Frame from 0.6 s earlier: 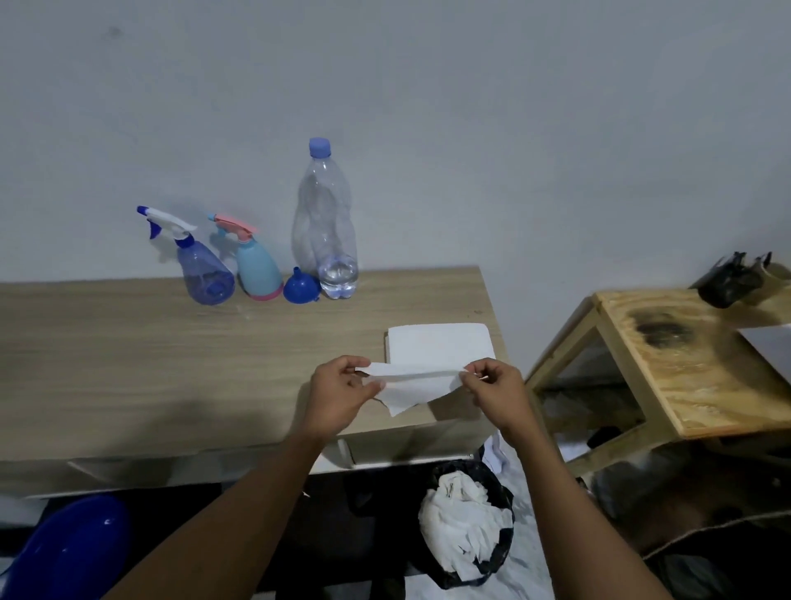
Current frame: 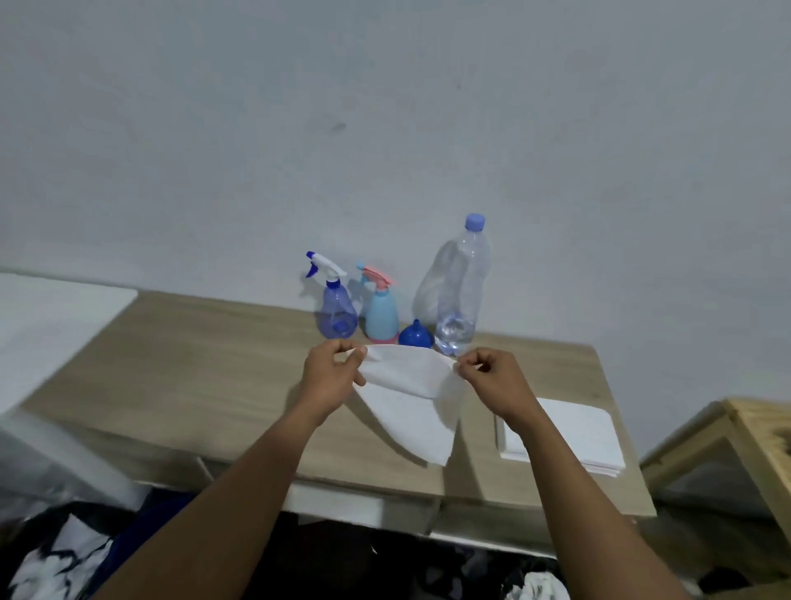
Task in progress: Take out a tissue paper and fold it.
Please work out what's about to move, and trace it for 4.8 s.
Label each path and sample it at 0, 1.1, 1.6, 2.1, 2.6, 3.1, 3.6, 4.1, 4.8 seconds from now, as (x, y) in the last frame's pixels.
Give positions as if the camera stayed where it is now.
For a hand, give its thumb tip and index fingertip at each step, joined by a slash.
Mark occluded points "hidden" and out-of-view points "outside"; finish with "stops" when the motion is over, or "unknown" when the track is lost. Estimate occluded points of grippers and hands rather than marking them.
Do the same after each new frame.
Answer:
white tissue sheet: (412, 396) (278, 322) (259, 371) (277, 381) (285, 375) (364, 385) (434, 412) (432, 450) (309, 411)
left hand: (360, 348)/(359, 353) (232, 349)/(235, 343) (221, 381)/(206, 397) (266, 369)/(270, 350) (277, 364)/(277, 343) (359, 376)/(354, 352) (427, 403)/(423, 375) (421, 441)/(418, 411) (299, 402)/(300, 377)
right hand: (459, 368)/(458, 373) (309, 359)/(303, 349) (271, 390)/(287, 392) (282, 376)/(298, 355) (288, 371)/(305, 349) (367, 382)/(384, 359) (435, 412)/(455, 389) (437, 451)/(455, 423) (313, 409)/(334, 385)

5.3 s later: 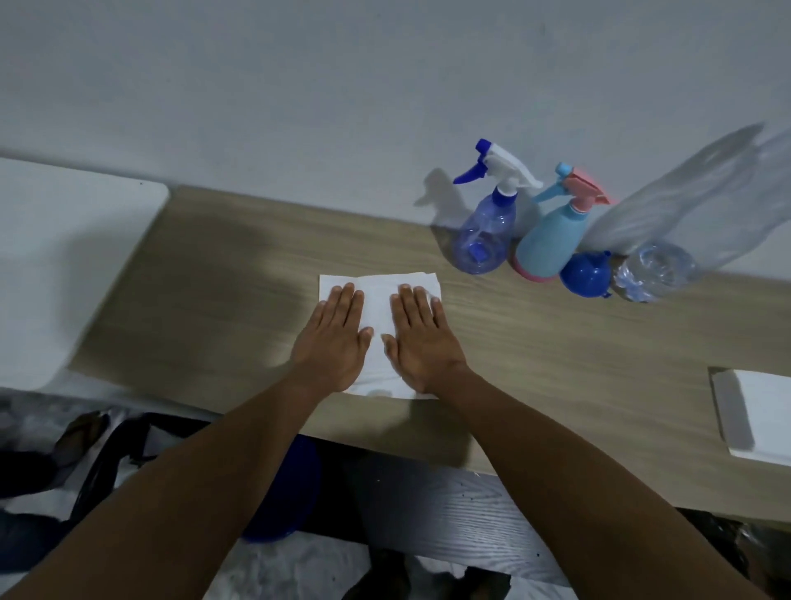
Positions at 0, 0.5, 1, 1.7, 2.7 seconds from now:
white tissue sheet: (378, 334) (370, 355) (376, 387) (664, 472) outside
left hand: (368, 326)/(356, 291) (338, 361)/(330, 312) (335, 389)/(332, 383) (609, 460)/(622, 450) outside/(714, 579)
right hand: (387, 333)/(400, 296) (407, 358)/(407, 318) (422, 380)/(406, 362) (726, 480)/(715, 453) outside

